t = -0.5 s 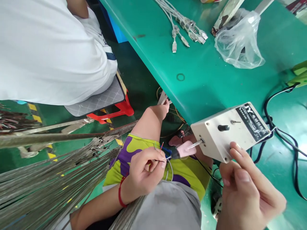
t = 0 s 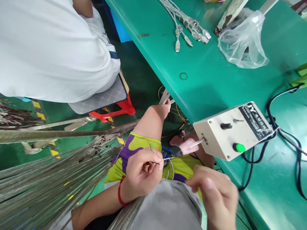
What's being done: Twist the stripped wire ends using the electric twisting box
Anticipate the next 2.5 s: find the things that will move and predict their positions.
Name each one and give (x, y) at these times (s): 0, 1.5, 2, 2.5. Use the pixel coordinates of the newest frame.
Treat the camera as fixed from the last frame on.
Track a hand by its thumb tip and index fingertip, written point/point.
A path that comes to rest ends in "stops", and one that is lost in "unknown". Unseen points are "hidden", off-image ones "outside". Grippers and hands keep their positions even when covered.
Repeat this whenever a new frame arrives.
gray cable with stripped wire ends: (164, 161) (167, 159) (165, 160) (157, 166)
left hand: (161, 161)/(160, 164) (167, 158)/(169, 161) (165, 159)/(166, 163) (158, 164)/(156, 169)

